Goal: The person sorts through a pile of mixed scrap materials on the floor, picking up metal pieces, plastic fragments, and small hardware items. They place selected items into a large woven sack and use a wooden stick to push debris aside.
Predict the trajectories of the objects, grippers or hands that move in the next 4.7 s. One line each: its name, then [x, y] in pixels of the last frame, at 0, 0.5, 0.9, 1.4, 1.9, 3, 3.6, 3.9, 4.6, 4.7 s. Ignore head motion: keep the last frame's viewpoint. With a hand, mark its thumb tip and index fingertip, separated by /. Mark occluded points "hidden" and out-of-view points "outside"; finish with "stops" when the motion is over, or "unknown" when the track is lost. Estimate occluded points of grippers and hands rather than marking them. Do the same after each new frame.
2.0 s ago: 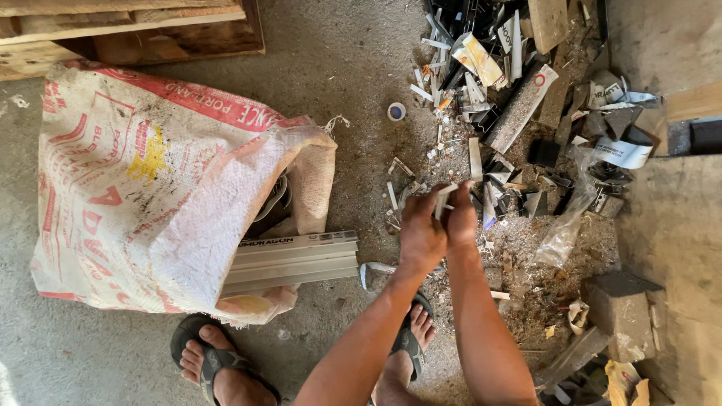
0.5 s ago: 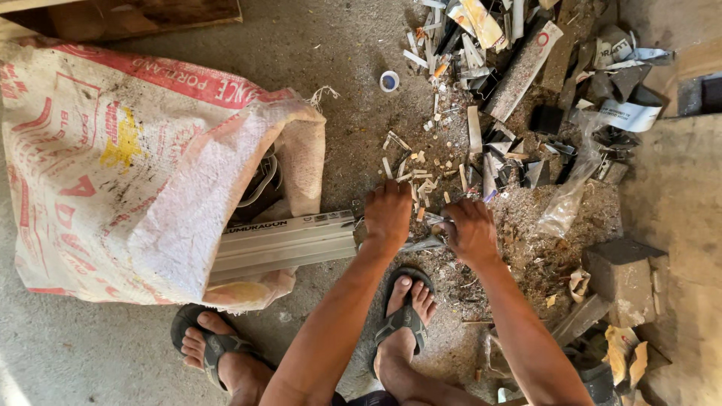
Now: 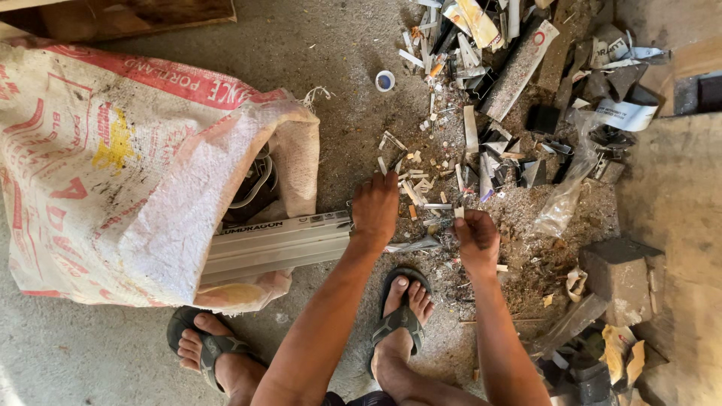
white scrap with purple tip: [485, 178] [485, 178] [485, 178] [485, 178] [485, 178] [485, 178] [519, 204] [467, 311] stops
bunch of black and silver offcuts: [532, 171] [532, 171] [532, 171] [532, 171] [532, 171] [563, 167] [575, 163] [575, 163] [576, 184] [575, 193]
short white strip: [501, 267] [501, 267] [501, 267] [499, 265] [481, 309] stops
left hand: [387, 191]/[385, 178] [396, 191]/[391, 180] [403, 203]/[417, 206] [402, 213]/[410, 212] [405, 218]/[408, 217] [401, 222]/[403, 220] [400, 225]/[402, 219] [407, 232]/[409, 224] [406, 223]/[409, 219] [408, 226]/[413, 223]
right hand: [457, 219]/[457, 217] [446, 203]/[445, 200] [437, 244]/[442, 229] [504, 269]/[508, 270] [518, 255]/[512, 256] [548, 179]/[576, 155] [520, 200]/[518, 199] [558, 203]/[567, 186] [555, 194]/[567, 177] [567, 206]/[568, 192]

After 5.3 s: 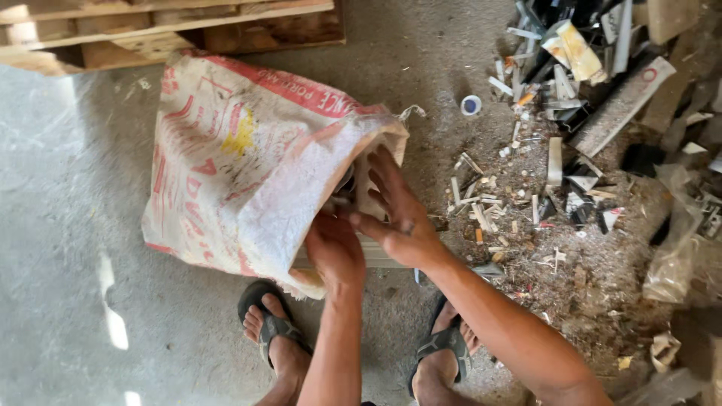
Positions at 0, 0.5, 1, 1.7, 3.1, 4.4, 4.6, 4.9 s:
bunch of thin white strips: [483, 210] [483, 210] [482, 204] [485, 204] [520, 257] hidden hidden hidden
left hand: [305, 214]/[313, 191] [454, 216]/[455, 201] [463, 169]/[474, 152] [464, 202]/[475, 181] [466, 259]/[465, 249] [453, 200]/[454, 187] [456, 203]/[454, 187] [452, 196]/[453, 187]
right hand: [359, 228]/[378, 166] [510, 207]/[508, 203] [487, 213]/[495, 202] [486, 210]/[493, 192] [543, 230]/[533, 232] [512, 211]/[503, 209] [521, 204]/[518, 195] [506, 192]/[496, 187]

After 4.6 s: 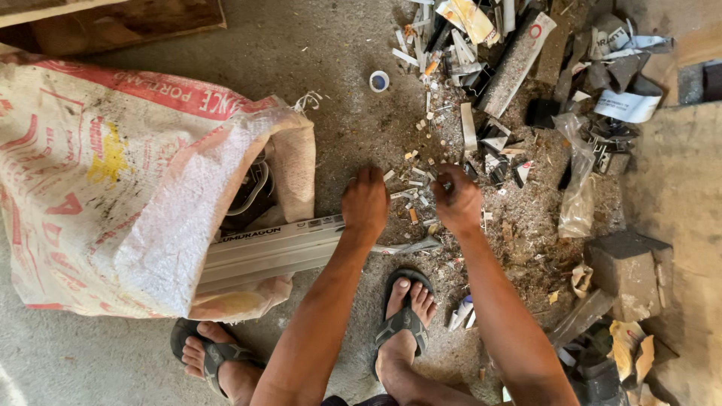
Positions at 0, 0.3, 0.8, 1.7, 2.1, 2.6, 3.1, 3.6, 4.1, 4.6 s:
left hand: [379, 191]/[374, 176] [375, 185]/[374, 176] [391, 199]/[389, 190] [404, 215]/[404, 196] [386, 224]/[403, 231] [409, 207]/[409, 197] [415, 206]/[412, 199] [405, 230]/[407, 228] [435, 236]/[435, 231] [414, 230]/[418, 221]
right hand: [441, 182]/[437, 173] [425, 172]/[415, 169] [428, 189]/[419, 184] [426, 202]/[426, 196] [414, 235]/[412, 232] [433, 204]/[431, 200] [463, 203]/[461, 199] [442, 215]/[439, 213] [449, 242]/[444, 242] [465, 174]/[476, 161]

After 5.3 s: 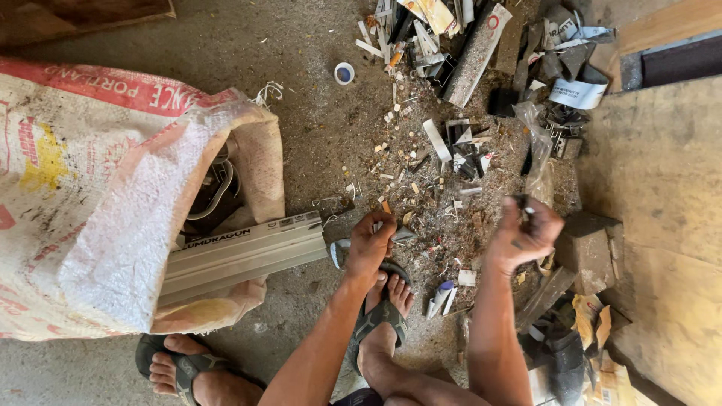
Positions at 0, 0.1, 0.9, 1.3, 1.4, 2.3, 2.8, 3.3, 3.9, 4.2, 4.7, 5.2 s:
flat beige strip: [437, 140] [437, 140] [437, 140] [437, 140] [456, 141] [425, 174] stops
handful of dark angular offcuts: [467, 161] [467, 161] [467, 161] [472, 159] [471, 159] [474, 246] [455, 247] [454, 251] [464, 249] [476, 240] [546, 238] [421, 218]
left hand: [396, 222]/[396, 221] [395, 220]/[397, 219] [382, 219]/[387, 216] [380, 225]/[384, 218] [379, 224]/[383, 217] [389, 229]/[395, 220] [424, 258]/[421, 255] [430, 276]/[440, 240] [429, 246]/[430, 248] [416, 237]/[422, 231] [322, 163]/[322, 146] [344, 183]/[318, 152]
right hand: [516, 194]/[533, 201] [512, 196]/[524, 199] [498, 200]/[504, 188] [444, 171]/[486, 142] [445, 166]/[482, 142] [501, 238]/[479, 207] [459, 246]/[445, 224] [462, 247]/[446, 229] [487, 232]/[471, 237] [503, 222]/[486, 224] [571, 232]/[556, 223] [417, 218]/[425, 210]

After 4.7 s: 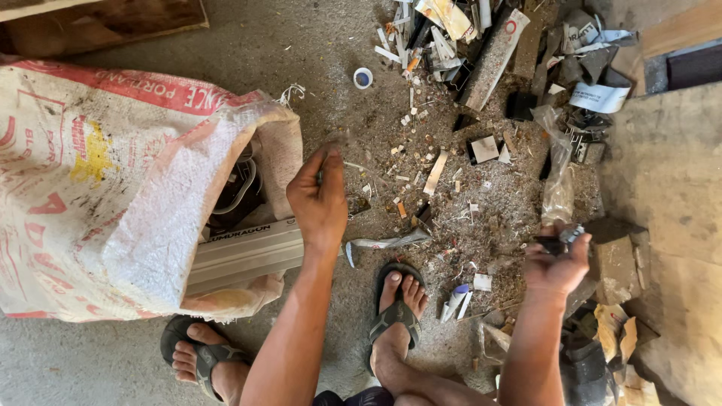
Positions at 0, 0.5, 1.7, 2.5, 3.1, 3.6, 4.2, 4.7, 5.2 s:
long aluminum profile with red circle: [494, 60] [494, 60] [494, 60] [494, 60] [494, 60] [494, 60] [527, 95] [260, 226] hidden
handful of dark angular offcuts: [560, 238] [432, 215] hidden hidden hidden hidden hidden hidden hidden
square offcut with pale face: [484, 149] [484, 149] [484, 149] [486, 130] [281, 199] hidden hidden hidden hidden
left hand: [335, 158]/[335, 142] [356, 178]/[331, 149] [213, 235]/[194, 213] [387, 215]/[387, 202] [317, 223]/[326, 211] [304, 210]/[316, 199] [346, 213]/[351, 203] [348, 237]/[354, 232] [342, 219]/[350, 210]
right hand: [589, 234]/[572, 224] [429, 216]/[437, 209] [284, 228]/[280, 201] [468, 142]/[477, 117] [300, 212]/[284, 197] [456, 99]/[436, 93] [524, 106]/[541, 87] [295, 268]/[260, 200] [495, 133]/[490, 115]

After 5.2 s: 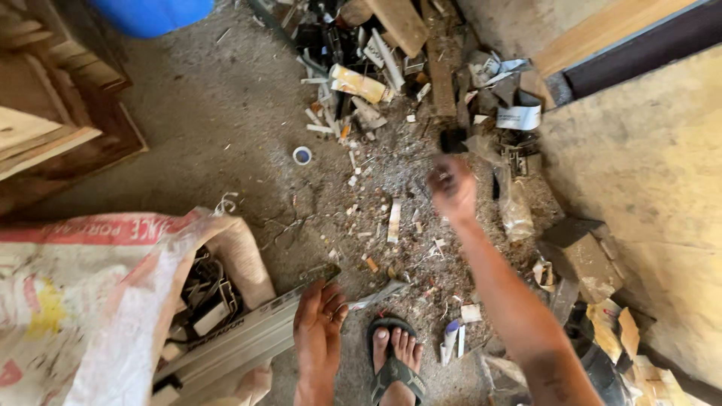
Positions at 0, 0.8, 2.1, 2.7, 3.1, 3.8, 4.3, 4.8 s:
black square tube offcut: [453, 140] [361, 261] [353, 285] [348, 281] [371, 253] [397, 218] [413, 197] [395, 251]
clear plastic bag: [511, 197] [499, 176] [495, 303] stops
bunch of dark ribbed profile offcuts: [522, 157] [522, 157] [522, 157] [467, 196] [477, 206] [466, 197] [459, 200] [411, 249]
left hand: [314, 296]/[321, 283] [360, 246]/[368, 234] [350, 268]/[357, 256] [347, 262]/[352, 252] [383, 232]/[388, 229] [425, 189]/[432, 168] [436, 200]/[431, 193] [378, 241]/[389, 237]
right hand: [432, 180]/[422, 166] [506, 177]/[523, 162] [508, 178]/[507, 169] [477, 185]/[474, 175] [462, 231]/[488, 180] [450, 215]/[464, 186] [467, 211]/[467, 198] [421, 250]/[416, 227]

